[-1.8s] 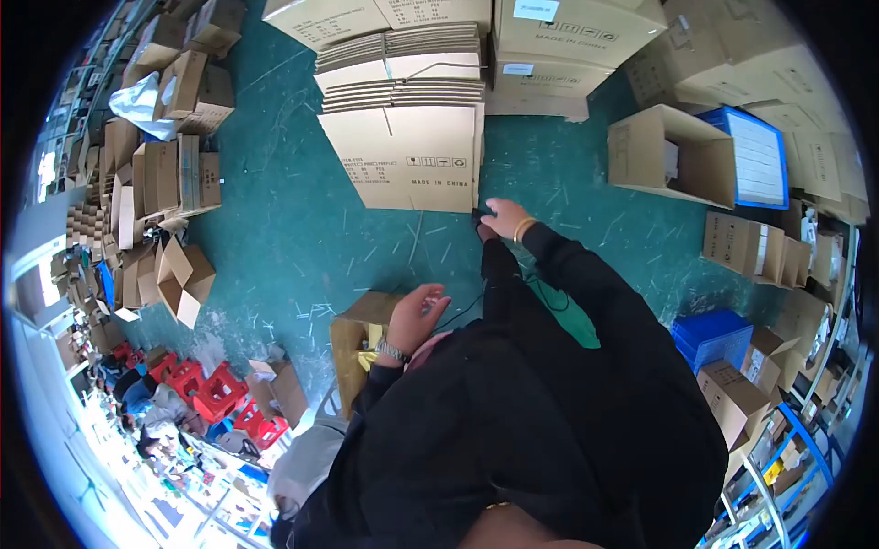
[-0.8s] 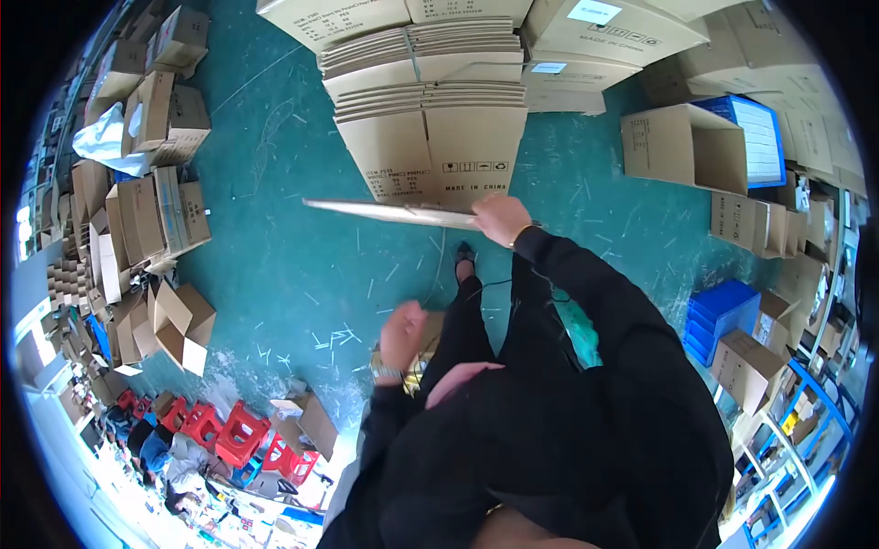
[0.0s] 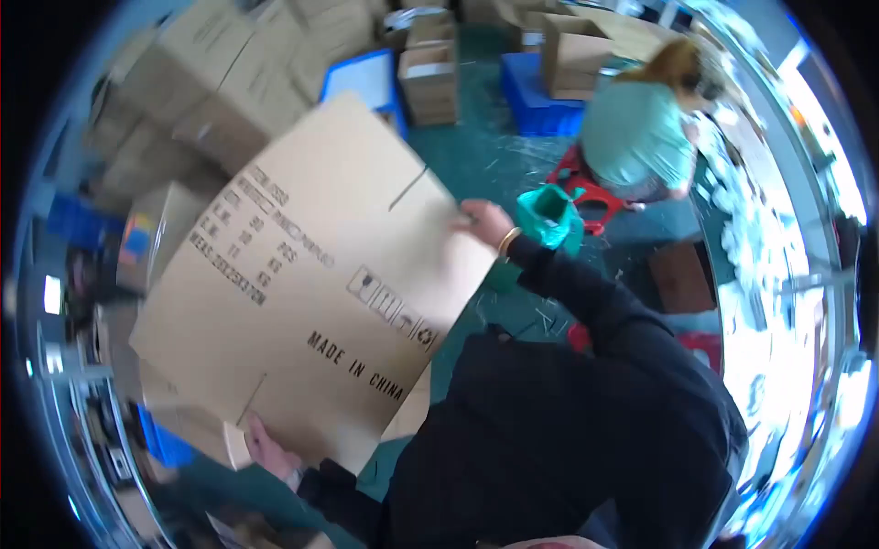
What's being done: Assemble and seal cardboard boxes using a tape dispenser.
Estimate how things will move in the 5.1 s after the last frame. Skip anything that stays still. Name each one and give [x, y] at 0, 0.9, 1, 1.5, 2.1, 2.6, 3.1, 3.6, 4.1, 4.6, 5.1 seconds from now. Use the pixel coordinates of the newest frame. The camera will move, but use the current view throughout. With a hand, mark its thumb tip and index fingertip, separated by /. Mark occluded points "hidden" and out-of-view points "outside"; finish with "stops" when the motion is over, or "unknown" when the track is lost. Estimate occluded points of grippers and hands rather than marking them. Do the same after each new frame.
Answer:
brown cardboard box: [313, 281] [359, 207] [358, 204] [333, 232] [312, 248] [368, 245] [417, 236] [422, 241] [428, 238] [425, 233] [383, 246]
left hand: [259, 421]/[255, 413] [221, 197]/[219, 193] [210, 195]/[209, 193] [202, 192]/[196, 192] [162, 226]/[164, 231] [305, 243]/[312, 262] [418, 254]/[414, 264] [429, 257]/[423, 259] [428, 253]/[418, 245] [393, 243]/[375, 249] [357, 267]/[359, 280]
right hand: [453, 217]/[464, 213] [547, 229]/[540, 237] [548, 230]/[542, 239] [469, 229]/[462, 229] [476, 236]/[472, 239] [348, 273]/[347, 251] [422, 285]/[423, 264] [433, 277]/[444, 267] [445, 266]/[447, 253] [448, 257]/[453, 254] [403, 268]/[404, 270]

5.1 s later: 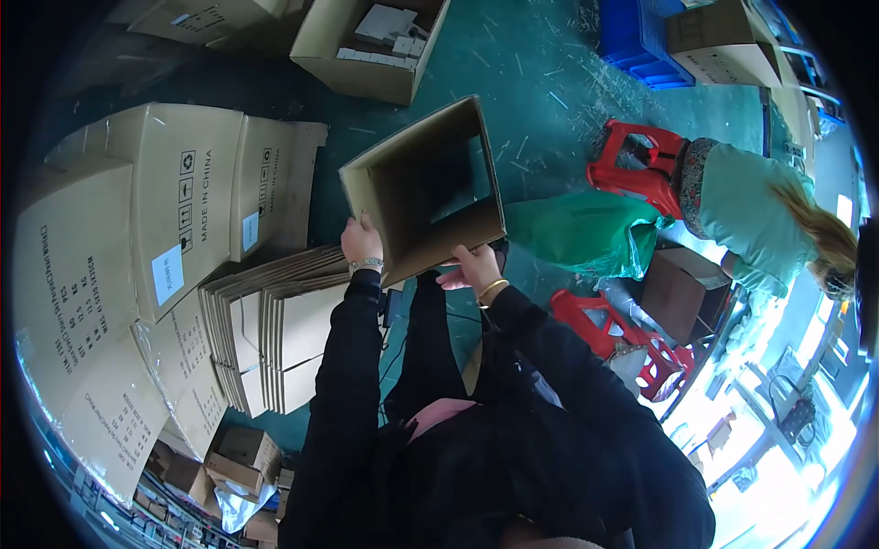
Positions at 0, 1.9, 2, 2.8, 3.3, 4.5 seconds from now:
brown cardboard box: [423, 189] [440, 218] [442, 216] [435, 203] [433, 211] [432, 217]
left hand: [368, 208]/[364, 226] [470, 215]/[407, 195] [471, 216]/[410, 195] [447, 218]/[418, 189] [418, 207]/[376, 193] [404, 201]/[367, 201]
right hand: [458, 249]/[453, 244] [501, 182]/[499, 167] [498, 195]/[498, 174] [493, 193]/[498, 175] [491, 215]/[491, 216] [479, 226]/[479, 204]

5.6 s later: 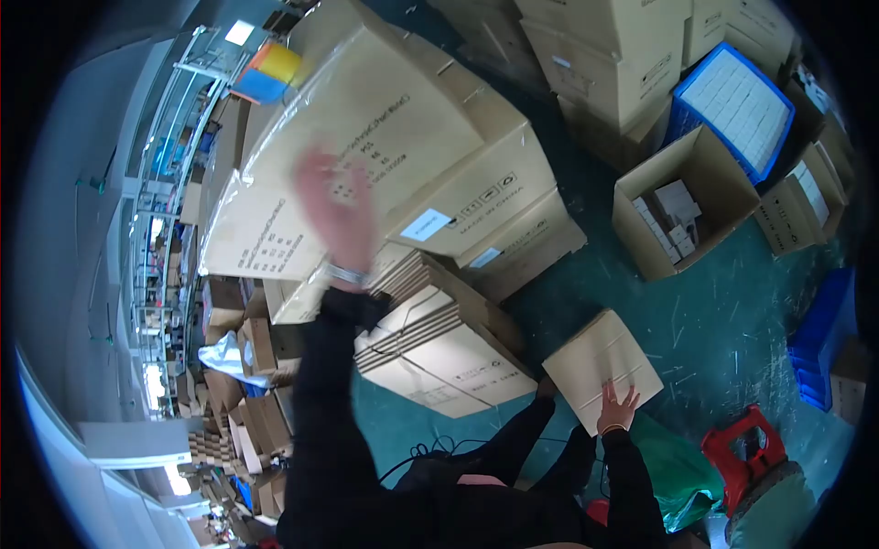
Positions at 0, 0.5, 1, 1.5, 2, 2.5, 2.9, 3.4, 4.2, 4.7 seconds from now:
brown cardboard box: [602, 368] [595, 374] [603, 369] [610, 375] [598, 366] [584, 362] [589, 363] [592, 363] [582, 366] [570, 364]
blue and orange tape dispenser: [268, 73] [253, 74] [579, 321] [602, 356] [615, 361] [658, 395] [652, 418] [651, 418] [574, 322] [577, 328]
left hand: [370, 166]/[336, 142] [242, 92]/[232, 82] [553, 323]/[562, 309] [573, 350]/[588, 347] [586, 347]/[602, 344] [600, 369]/[604, 348] [602, 360]/[573, 334] [597, 355]/[577, 335] [606, 377]/[600, 352] [604, 378]/[601, 353]
right hand: [607, 408]/[609, 383] [596, 401]/[601, 383] [592, 407]/[606, 388] [589, 396]/[609, 380] [620, 365]/[623, 353] [658, 399]/[658, 384] [647, 424]/[650, 413] [648, 424]/[651, 413] [560, 318]/[577, 300] [560, 325]/[577, 313]

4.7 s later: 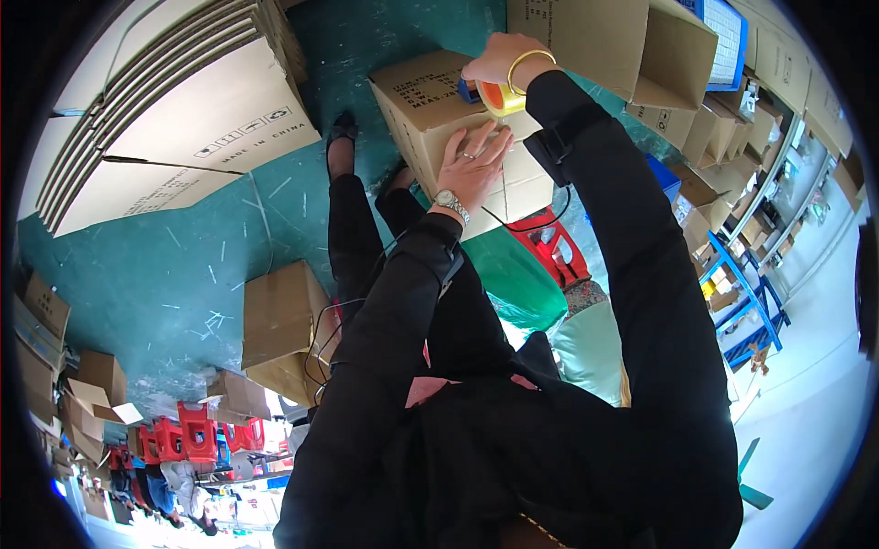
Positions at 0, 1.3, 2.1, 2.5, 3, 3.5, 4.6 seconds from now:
brown cardboard box: [460, 140] [498, 165] [493, 167] [489, 165] [486, 160] [486, 165] [438, 139]
blue and orange tape dispenser: [492, 91] [518, 142] [509, 161] [508, 167] [511, 201] [504, 242] [522, 223]
left hand: [498, 171]/[509, 138] [484, 239]/[475, 235] [465, 167]/[474, 119] [485, 132]/[495, 109] [501, 157]/[514, 124] [504, 166]/[520, 127] [434, 114]/[392, 87]
right hand: [469, 76]/[494, 66] [498, 153]/[524, 129] [494, 179]/[519, 154] [493, 188]/[516, 162] [499, 224]/[520, 202] [494, 254]/[509, 235] [511, 219]/[527, 218]

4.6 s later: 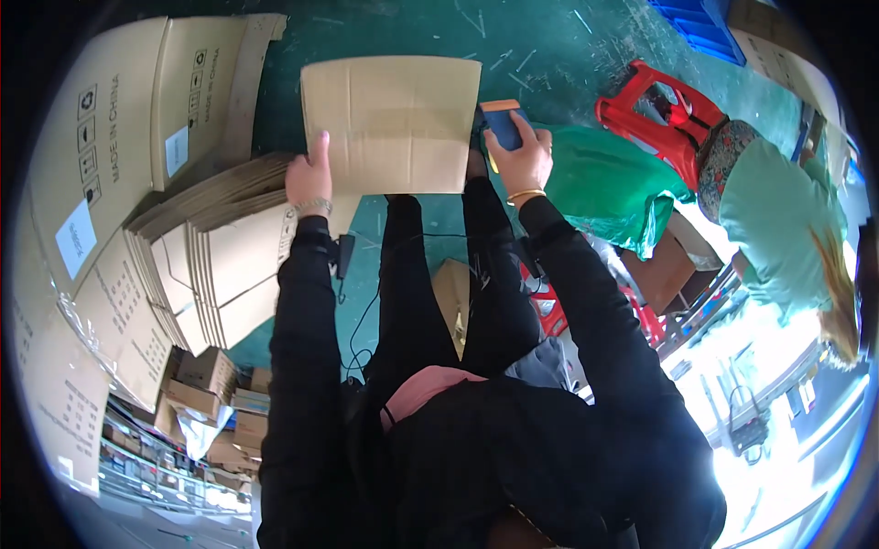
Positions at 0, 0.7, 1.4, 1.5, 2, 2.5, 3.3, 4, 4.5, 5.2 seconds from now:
blue and orange tape dispenser: [504, 128] [460, 201] [461, 179] [460, 181] [458, 180] [458, 153] [460, 144] [467, 231] stops
left hand: [326, 145]/[301, 156] [436, 143]/[447, 155] [444, 81]/[445, 101] [445, 112]/[454, 132] [446, 130]/[445, 138] [442, 40]/[441, 36] [435, 62]/[407, 26] [427, 47]/[398, 23] [424, 43]/[396, 19] [464, 179]/[446, 108]
right hand: [483, 137]/[508, 117] [455, 237]/[487, 204] [458, 207]/[497, 171] [460, 213]/[499, 177] [457, 217]/[491, 177] [451, 179]/[487, 141] [451, 168]/[487, 132] [464, 260]/[491, 229] [459, 250]/[483, 220] [460, 255]/[484, 228]

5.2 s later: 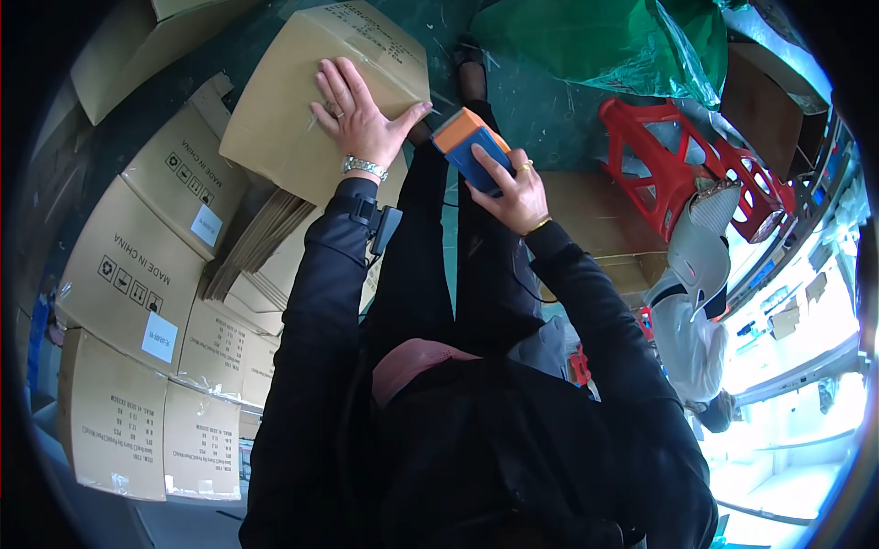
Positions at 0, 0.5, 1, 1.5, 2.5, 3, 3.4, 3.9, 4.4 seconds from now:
brown cardboard box: [327, 107] [314, 110] [301, 115] [313, 103] [345, 73] [358, 79] [347, 72] [356, 78] [350, 78]
blue and orange tape dispenser: [472, 151] [460, 134] [437, 107] [482, 102] [342, 146] stops
left hand: [427, 104]/[340, 58] [424, 102]/[342, 61] [416, 100]/[339, 63] [414, 103]/[344, 72] [307, 17]/[301, 32] [277, 14]/[285, 18] [310, 28]/[311, 19] [318, 29]/[313, 22] [285, 10]/[285, 5]
right hand: [475, 186]/[476, 147] [453, 165]/[460, 126] [431, 132]/[444, 102] [472, 111]/[493, 96] [416, 159]/[444, 118] [409, 131]/[427, 111] [403, 116]/[416, 100] [415, 106]/[417, 106] [404, 90]/[423, 81]

